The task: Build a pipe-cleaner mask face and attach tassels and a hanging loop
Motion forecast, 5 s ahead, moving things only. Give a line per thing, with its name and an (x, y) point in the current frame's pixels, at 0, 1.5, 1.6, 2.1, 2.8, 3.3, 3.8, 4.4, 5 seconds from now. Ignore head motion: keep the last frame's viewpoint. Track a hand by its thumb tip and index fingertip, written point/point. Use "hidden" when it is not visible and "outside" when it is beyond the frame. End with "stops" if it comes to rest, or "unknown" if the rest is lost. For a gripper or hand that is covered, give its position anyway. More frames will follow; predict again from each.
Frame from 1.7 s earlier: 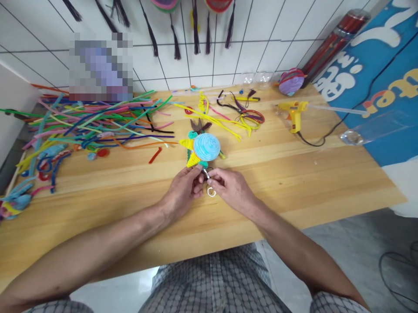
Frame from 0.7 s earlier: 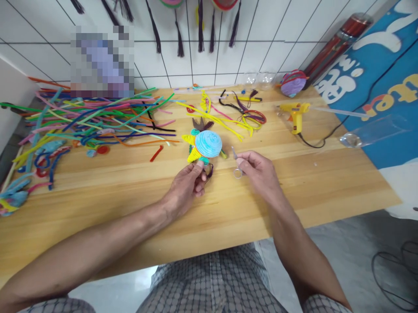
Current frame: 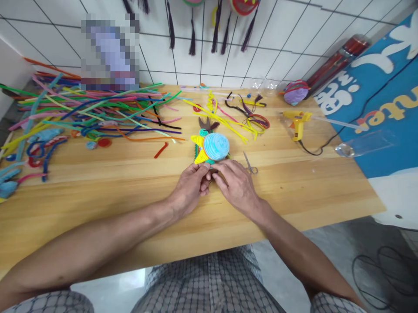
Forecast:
pipe-cleaner mask with yellow ears: (214, 147) (214, 148) (214, 148) (214, 148) (214, 148) (214, 148) (208, 148) (216, 153) (306, 67)
left hand: (214, 162)/(209, 174) (192, 152)/(186, 168) (184, 152)/(176, 169) (164, 149)/(164, 165) (170, 161)/(165, 165) (163, 151)/(170, 156) (167, 158)/(175, 165) (172, 166)/(173, 174) (175, 167)/(175, 176)
right hand: (215, 173)/(208, 169) (233, 165)/(230, 160) (235, 165)/(232, 160) (237, 142)/(234, 138) (231, 150)/(231, 143) (218, 159)/(223, 135) (221, 150)/(226, 133) (212, 165)/(220, 143) (373, 61)/(292, 38)

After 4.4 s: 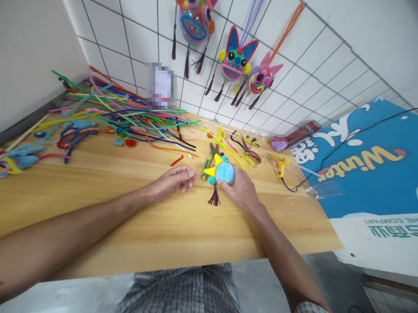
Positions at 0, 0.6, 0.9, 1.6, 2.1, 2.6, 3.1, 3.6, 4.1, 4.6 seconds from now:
pipe-cleaner mask with yellow ears: (223, 172) (294, 136) (321, 139) (310, 135) (301, 131) (273, 137) (258, 119) (257, 118) (258, 120) (263, 129)
left hand: (196, 174)/(191, 181) (197, 175)/(191, 183) (197, 176)/(191, 185) (197, 175)/(191, 184) (223, 164)/(217, 156) (283, 164)/(271, 128) (263, 143)/(248, 114) (263, 141)/(249, 110) (261, 144)/(246, 113) (263, 151)/(254, 118)
right hand: (218, 181)/(227, 165) (319, 143)/(287, 121) (368, 140)/(291, 120) unknown

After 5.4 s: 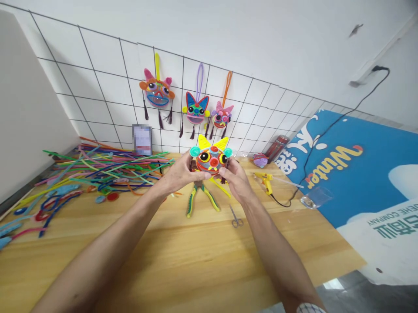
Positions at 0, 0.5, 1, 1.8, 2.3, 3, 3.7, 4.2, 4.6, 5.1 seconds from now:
pipe-cleaner mask with yellow ears: (212, 160) (212, 161) (211, 162) (207, 167) (198, 175) (196, 177) (197, 177) (196, 177) (208, 165) (205, 169)
left hand: (214, 178)/(209, 158) (216, 173)/(208, 163) (212, 176)/(205, 163) (197, 155)/(196, 158) (203, 161)/(200, 159) (202, 163)/(195, 167) (203, 161)/(196, 166) (200, 158)/(197, 163) (202, 164)/(201, 152) (202, 157)/(197, 161)
right hand: (219, 168)/(219, 162) (215, 169)/(217, 158) (214, 170)/(217, 161) (207, 175)/(213, 162) (196, 185)/(203, 170) stops

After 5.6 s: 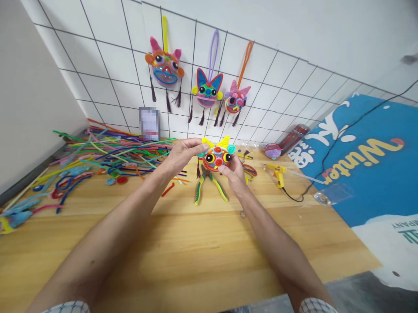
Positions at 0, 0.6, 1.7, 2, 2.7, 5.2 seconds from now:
pipe-cleaner mask with yellow ears: (217, 157) (208, 166) (221, 155) (219, 153) (221, 153) (212, 182)
left hand: (213, 147)/(208, 152) (213, 153)/(210, 150) (220, 170)/(216, 151) (221, 167)/(215, 149) (217, 153)/(217, 151) unknown
right hand: (218, 165)/(223, 154) (207, 175)/(214, 161) (220, 162)/(224, 152) (228, 157)/(226, 150) (227, 156)/(227, 153) (229, 188)/(228, 187)

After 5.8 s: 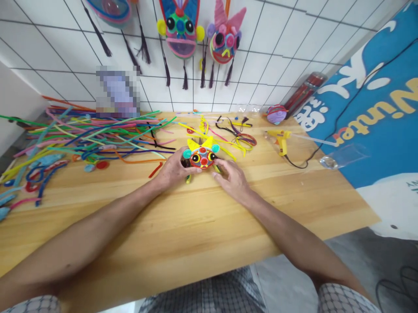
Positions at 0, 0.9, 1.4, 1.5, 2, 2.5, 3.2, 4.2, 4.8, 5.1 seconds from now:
pink pipe cleaner: (221, 136) (221, 136) (221, 136) (221, 136) (221, 136) (221, 136) (221, 136) (221, 136) (221, 136) (229, 131)
left hand: (202, 169)/(194, 154) (200, 168)/(195, 147) (181, 147)/(183, 147) (182, 147)/(185, 150) (188, 151)/(188, 150) (202, 169)/(197, 154) (200, 169)/(193, 151) (192, 205)/(183, 215) (230, 241)/(216, 239) (228, 239)/(218, 238)
right hand: (214, 173)/(212, 163) (215, 171)/(215, 161) (227, 159)/(226, 154) (227, 154)/(226, 150) (208, 141)/(210, 142) (217, 157)/(218, 152) (215, 168)/(213, 158) (251, 144)/(246, 151) (228, 135)/(227, 137) (229, 128)/(229, 130)

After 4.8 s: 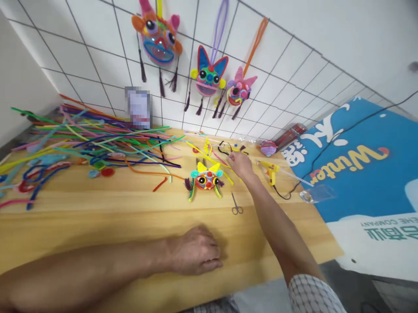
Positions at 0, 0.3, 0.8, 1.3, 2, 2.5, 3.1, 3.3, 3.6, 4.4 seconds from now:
pink pipe cleaner: (222, 160) (230, 158) (246, 154) (247, 153) (238, 217) (222, 223) (216, 220) (216, 220) (215, 220) (213, 215)
left hand: (223, 265)/(210, 262) (221, 263)/(211, 261) (221, 258)/(211, 257) (223, 254)/(211, 257) (221, 222)/(217, 220) (219, 215)/(216, 215) (218, 210)/(214, 217) (218, 210)/(216, 216) (218, 210)/(215, 218) (213, 202)/(211, 210)
right hand: (229, 160)/(228, 162) (230, 154)/(229, 155) (250, 157)/(248, 155) (255, 161)/(255, 155) (249, 209)/(244, 210) (223, 208)/(221, 204) (215, 215)/(215, 210) (215, 215)/(215, 210) (214, 216)/(214, 211) (217, 214)/(217, 220)

